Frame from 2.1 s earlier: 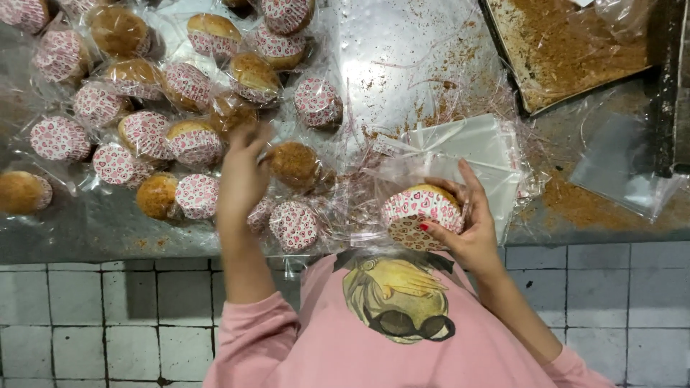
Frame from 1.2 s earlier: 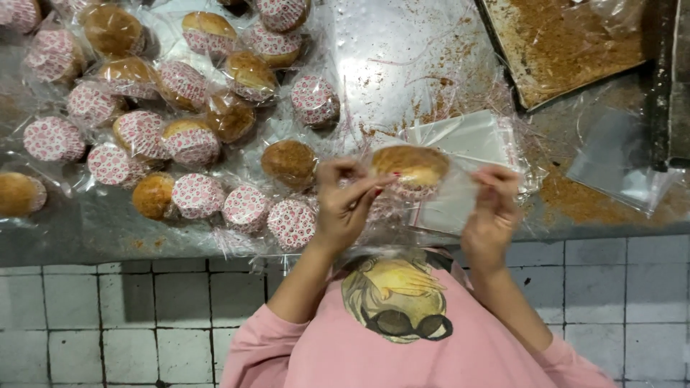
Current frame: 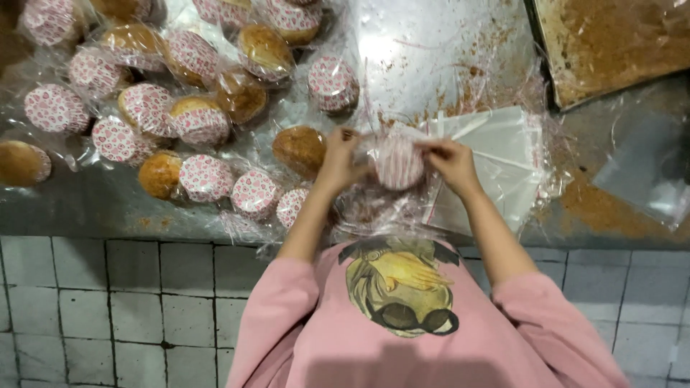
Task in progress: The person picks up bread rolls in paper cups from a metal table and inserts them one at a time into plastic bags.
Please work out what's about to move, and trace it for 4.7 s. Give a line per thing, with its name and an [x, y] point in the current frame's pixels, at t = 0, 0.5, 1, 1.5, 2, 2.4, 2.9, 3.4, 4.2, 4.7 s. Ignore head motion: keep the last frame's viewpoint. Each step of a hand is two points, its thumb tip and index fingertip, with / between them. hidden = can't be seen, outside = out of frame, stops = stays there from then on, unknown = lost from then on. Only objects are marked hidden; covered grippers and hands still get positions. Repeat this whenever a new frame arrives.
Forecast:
bagged bread roll in paper cup: [397, 163] outside hidden hidden hidden hidden hidden hidden hidden hidden
bagged bread roll in paper cup: [333, 82] [333, 82] [360, 112] [397, 239] [411, 228] [417, 200] [393, 180] [389, 163] [228, 124] [209, 112]
left hand: [378, 176]/[373, 132] [168, 63]/[183, 51] [349, 121]/[319, 92] [419, 174]/[420, 167] [193, 96]/[185, 77] [383, 152]/[391, 143] [357, 149]/[365, 157] [365, 155]/[360, 136] [175, 99]/[161, 87] [242, 139]/[215, 112]
right hand: [423, 158]/[417, 145] [407, 115]/[409, 100] [358, 110]/[377, 53] [398, 254]/[423, 167] [418, 244]/[469, 159] [458, 188]/[479, 154] [446, 168]/[438, 161] [427, 169]/[423, 144] [412, 143]/[412, 128] [416, 166]/[415, 155]

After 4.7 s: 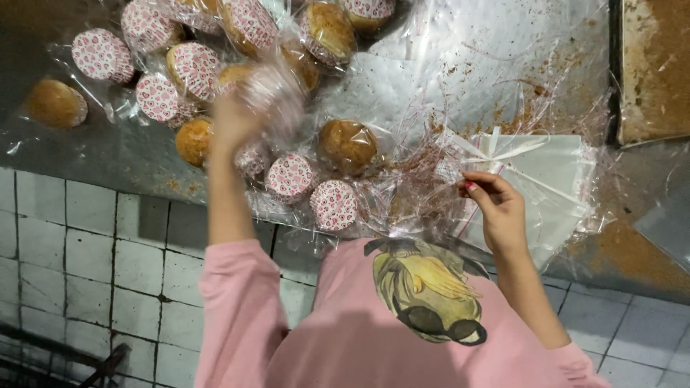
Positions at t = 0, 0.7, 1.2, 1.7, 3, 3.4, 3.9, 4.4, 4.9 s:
bagged bread roll in paper cup: [271, 95] outside outside outside outside outside hidden hidden hidden
wide bread roll in paper cup: [347, 145] [414, 186] [435, 250] [445, 275] [464, 243] [460, 244] [524, 285] [687, 184] [670, 176]
clear plastic bag: hidden [418, 180] [448, 229] [456, 254] [471, 228] [501, 222] [479, 259] [470, 216] [519, 208]
left hand: [293, 125]/[270, 93] [393, 204]/[399, 128] [433, 219]/[440, 195] [496, 237]/[495, 225] [441, 227]/[455, 191] [444, 264]/[464, 209] [489, 243]/[487, 236] [433, 190]/[444, 189] [508, 192]/[495, 151]
right hand: [467, 186]/[467, 174] [437, 214]/[473, 146] [450, 293]/[484, 198] [449, 308]/[491, 215] [470, 269]/[550, 203] [552, 265]/[556, 243] [533, 306]/[563, 290] [663, 196]/outside [544, 216]/[560, 194]

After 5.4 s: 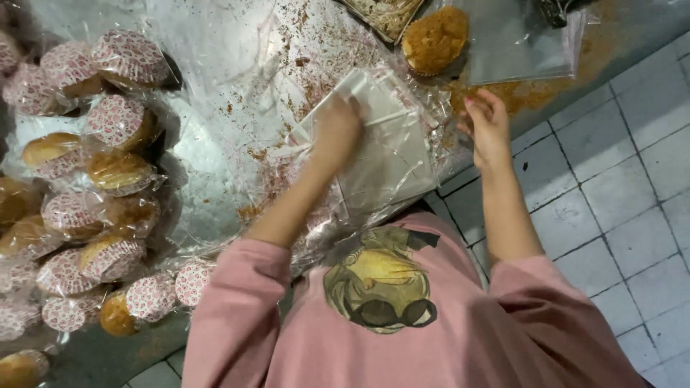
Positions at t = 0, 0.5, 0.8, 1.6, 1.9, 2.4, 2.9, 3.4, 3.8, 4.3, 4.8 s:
wide bread roll in paper cup: [434, 41] [437, 44] [530, 101] [566, 157] [561, 163] [564, 163] [545, 155] [435, 134] [391, 140] [295, 195] [252, 301]
clear plastic bag: hidden hidden [556, 24] [556, 24] [546, 51] [559, 62] outside [525, 124] [301, 181] [44, 375] outside
left hand: [364, 117]/[364, 94] [372, 134]/[371, 105] [456, 104]/[459, 92] [435, 126]/[447, 116] [495, 101]/[481, 84] [479, 76]/[479, 80] [509, 125]/[520, 120] [425, 171]/[433, 158] [306, 120]/[308, 119] [349, 235]/[311, 173] [236, 273]/[194, 258]
right hand: [468, 100]/[479, 89] [427, 54]/[454, 31] [532, 108]/[530, 92] [555, 174]/[561, 154] [551, 180]/[557, 158] [553, 181]/[559, 154] [531, 172]/[534, 142] [443, 167]/[445, 134] [420, 134]/[427, 118] [338, 245]/[332, 195] [307, 287]/[262, 209]

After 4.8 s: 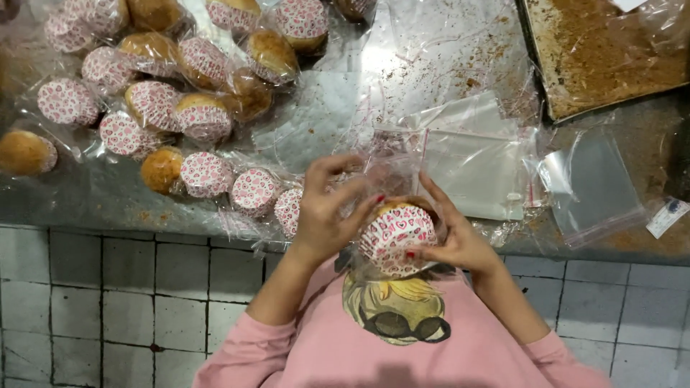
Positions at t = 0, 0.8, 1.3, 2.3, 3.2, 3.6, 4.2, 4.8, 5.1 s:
wide bread roll in paper cup: [398, 236] [414, 220] [402, 157] [441, 168] hidden hidden hidden hidden hidden
bagged bread roll in paper cup: [291, 211] [291, 211] [291, 211] [291, 211] [291, 211] [328, 216] [420, 224] [403, 253] [402, 254]
clear plastic bag: [396, 199] [417, 207] [406, 177] [459, 163] hidden hidden hidden hidden hidden
left hand: [387, 204]/[375, 168] [215, 154]/[231, 149] [361, 181]/[374, 179] [414, 170]/[412, 139] [277, 181]/[239, 145] [330, 236]/[336, 200] [412, 241]/[414, 190] [419, 211]/[424, 202] [425, 216]/[435, 181]
right hand: [413, 258]/[425, 170] [415, 233]/[467, 161] [468, 196]/[463, 187] [473, 172]/[481, 149] [417, 180]/[418, 171] [339, 222]/[329, 172] [424, 248]/[455, 175] [420, 267]/[446, 183] [412, 295]/[440, 186]

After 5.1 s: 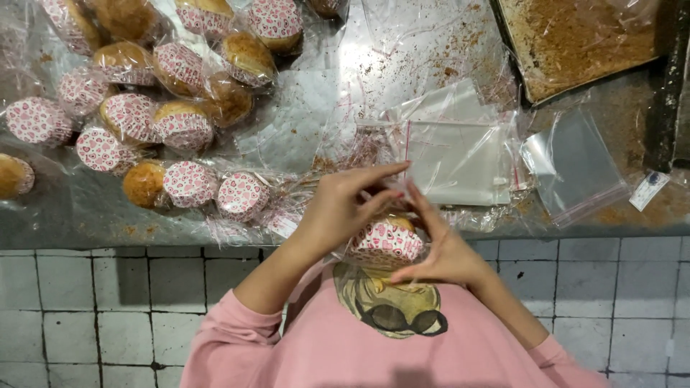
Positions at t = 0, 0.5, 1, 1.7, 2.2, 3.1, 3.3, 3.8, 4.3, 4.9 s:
bagged bread roll in paper cup: [387, 241] [387, 247] [388, 261] [386, 248] [399, 219] [379, 157] [361, 129] [334, 157] [137, 27] hidden
bagged bread roll in paper cup: [275, 24] [275, 24] [275, 24] [275, 24] [275, 24] [275, 24] [275, 24] [275, 24] [275, 24] [343, 143]
left hand: [406, 200]/[413, 165] [400, 199]/[397, 186] [416, 187]/[417, 182] [405, 193]/[405, 182] [150, 142]/[165, 128] [337, 151]/[351, 152] [319, 173]/[331, 167] [312, 157]/[298, 133] [128, 61]/[134, 49] [315, 157]/[318, 96]
right hand: [401, 282]/[421, 171] [400, 267]/[416, 174] [397, 288]/[416, 178] [390, 263]/[420, 172] [405, 235]/[450, 158] [452, 167]/[434, 161] [421, 194]/[411, 169] [355, 149]/[350, 135] [319, 36]/[334, 29] [396, 105]/[398, 107]

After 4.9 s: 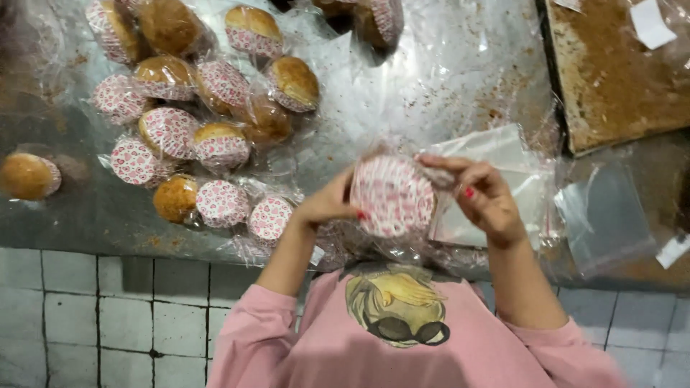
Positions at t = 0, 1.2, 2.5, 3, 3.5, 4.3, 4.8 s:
bagged bread roll in paper cup: [392, 196] [421, 323] [451, 241] [423, 217] [397, 214] [325, 175] hidden
bagged bread roll in paper cup: [378, 22] [378, 22] [378, 22] [378, 22] [378, 22] [378, 22] [399, 50]
left hand: [370, 217]/[372, 147] [467, 289]/[466, 282] [420, 269]/[412, 229] [378, 225]/[386, 235] [369, 231]/[363, 206] [313, 185]/[313, 154] [312, 134]/[304, 107]
right hand: [463, 181]/[463, 181] [428, 325]/[465, 252] [508, 241]/[498, 228] [485, 235]/[473, 239] [441, 229]/[436, 208] [390, 108]/[386, 88] [399, 26]/[407, 27]

